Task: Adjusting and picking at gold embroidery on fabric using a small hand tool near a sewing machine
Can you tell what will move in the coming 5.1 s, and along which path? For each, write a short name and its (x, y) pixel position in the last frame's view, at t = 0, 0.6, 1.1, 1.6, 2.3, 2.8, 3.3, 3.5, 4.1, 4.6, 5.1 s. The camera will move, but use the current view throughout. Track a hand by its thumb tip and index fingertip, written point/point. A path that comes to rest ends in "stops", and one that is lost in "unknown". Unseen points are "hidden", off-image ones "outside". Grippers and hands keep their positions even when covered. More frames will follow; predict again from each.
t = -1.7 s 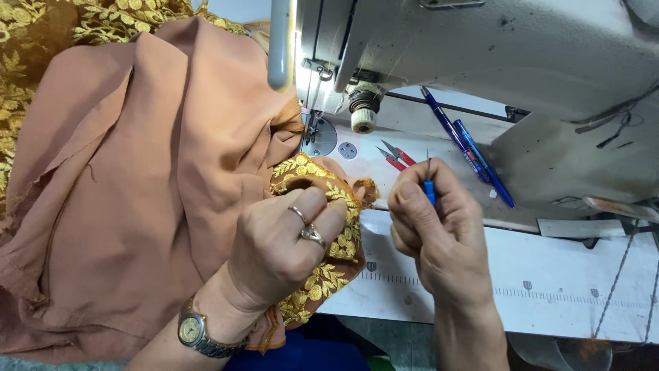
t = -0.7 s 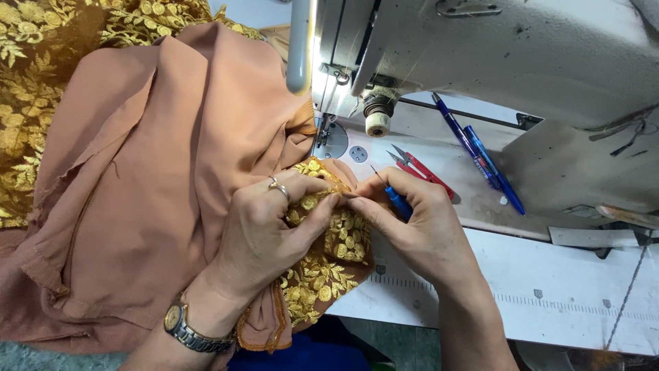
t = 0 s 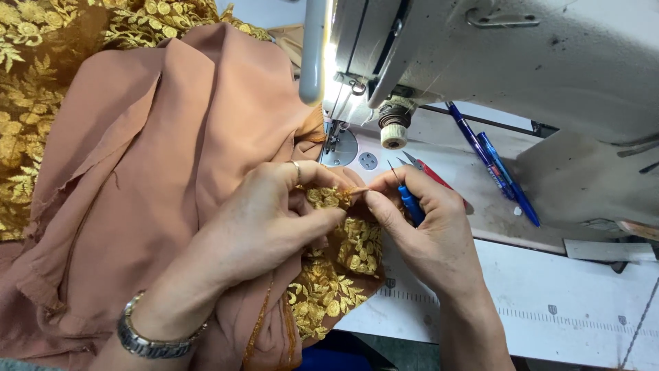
blue-handled seam ripper: (410, 204) (400, 201) (378, 232) (374, 232) (375, 232) stops
left hand: (349, 217)/(354, 201) (343, 189)/(340, 206) (328, 179)/(322, 194) (326, 179)/(326, 195) (329, 181)/(325, 194) (329, 181)/(324, 194) (329, 181)/(325, 193) (329, 180)/(325, 193) (329, 182)/(326, 194) stops
right hand: (368, 193)/(364, 197) (363, 192)/(360, 199) (346, 213)/(329, 184) (343, 207)/(329, 181) (342, 205)/(328, 185) (342, 205)/(328, 185) (343, 205)/(328, 184) (343, 204)/(329, 184) (344, 203)/(329, 187) stops

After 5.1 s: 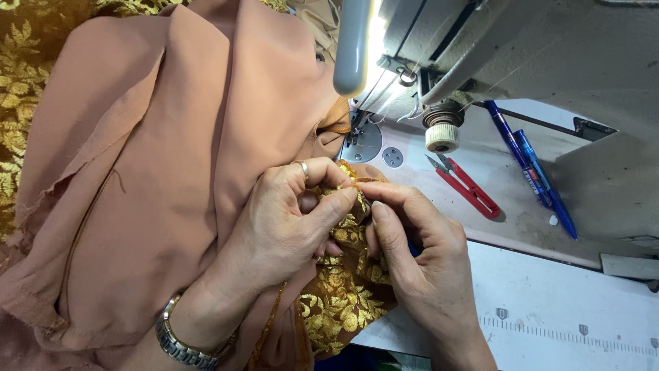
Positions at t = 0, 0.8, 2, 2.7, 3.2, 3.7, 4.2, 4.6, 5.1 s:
blue-handled seam ripper: (413, 246) hidden (428, 222) (413, 260) (412, 257) (410, 254) (428, 240) (442, 227) (457, 228)
peach garment with gold embroidery: (204, 171) (212, 177) (210, 184) (209, 185) (209, 184) (209, 181) (212, 183) (213, 187) (213, 190)
left hand: (357, 189)/(352, 203) (358, 204)/(360, 218) (367, 210)/(360, 215) (352, 188)/(353, 206) (356, 190)/(354, 210) (361, 201)/(359, 204) (369, 213)/(365, 219) (372, 214)/(372, 212) (366, 210)/(368, 212)
right hand: (376, 208)/(356, 191) (364, 197)/(368, 217) (387, 203)/(388, 211) (376, 222)/(357, 191) (375, 221)/(356, 191) (373, 217)/(356, 192) (378, 197)/(379, 228) (393, 218)/(386, 194) (396, 218)/(398, 187)

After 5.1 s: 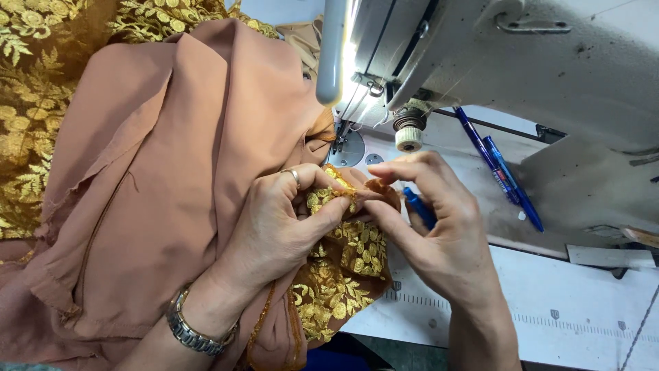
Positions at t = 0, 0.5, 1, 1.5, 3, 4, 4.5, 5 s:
blue-handled seam ripper: (418, 207) (428, 199) (391, 203) (391, 240) (388, 240) (389, 240) (394, 227) (398, 214)
left hand: (345, 198)/(346, 200) (347, 198)/(348, 203) (345, 198)/(345, 205) (337, 187)/(340, 201) (337, 189)/(341, 201) (339, 192)/(344, 201) (340, 203)/(341, 217) (343, 193)/(348, 200)
right hand: (368, 201)/(369, 175) (394, 177)/(391, 183) (358, 185)/(359, 198) (358, 209)/(338, 183) (355, 207)/(337, 187) (356, 202)/(339, 192) (346, 187)/(356, 216) (359, 197)/(351, 180)

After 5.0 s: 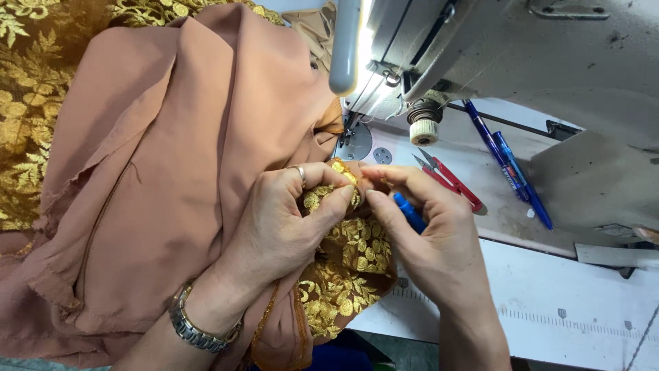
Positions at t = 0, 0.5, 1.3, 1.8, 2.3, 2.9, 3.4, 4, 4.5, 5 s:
blue-handled seam ripper: (409, 211) (416, 205) (400, 243) (399, 242) (403, 243) (403, 244) (396, 239) (428, 210) (424, 210) (421, 213)
peach garment with gold embroidery: (214, 173) (215, 175) (215, 177) (214, 175) (215, 176) (214, 176) (214, 175) (220, 177) (219, 182) (220, 185)
left hand: (351, 188)/(355, 196) (347, 189)/(349, 201) (343, 185)/(348, 193) (342, 185)/(347, 194) (346, 187)/(350, 197) (348, 190)/(354, 196) (349, 193)/(357, 196) (354, 194)/(359, 195) (353, 197)/(352, 202) (361, 212)/(359, 213)
right hand: (368, 193)/(360, 175) (376, 188)/(375, 193) (366, 207)/(348, 175) (365, 206)/(347, 176) (367, 207)/(348, 180) (368, 209)/(348, 181) (363, 202)/(349, 192) (390, 186)/(379, 177) (385, 194)/(382, 203) (380, 193)/(377, 196)

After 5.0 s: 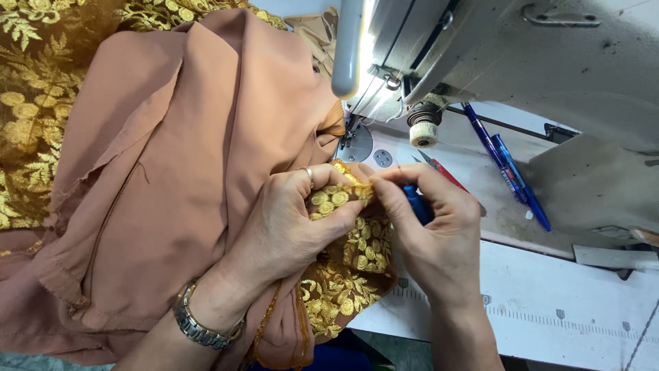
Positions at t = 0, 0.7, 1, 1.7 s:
blue-handled seam ripper: (416, 203) (431, 204) (424, 202) (420, 219)
left hand: (359, 203)/(357, 204) (361, 206)/(353, 204) (349, 208)/(349, 204) (347, 196)/(350, 180)
right hand: (377, 183)/(374, 187) (398, 184)/(398, 195) (397, 196)/(399, 207) (374, 214)/(378, 191)

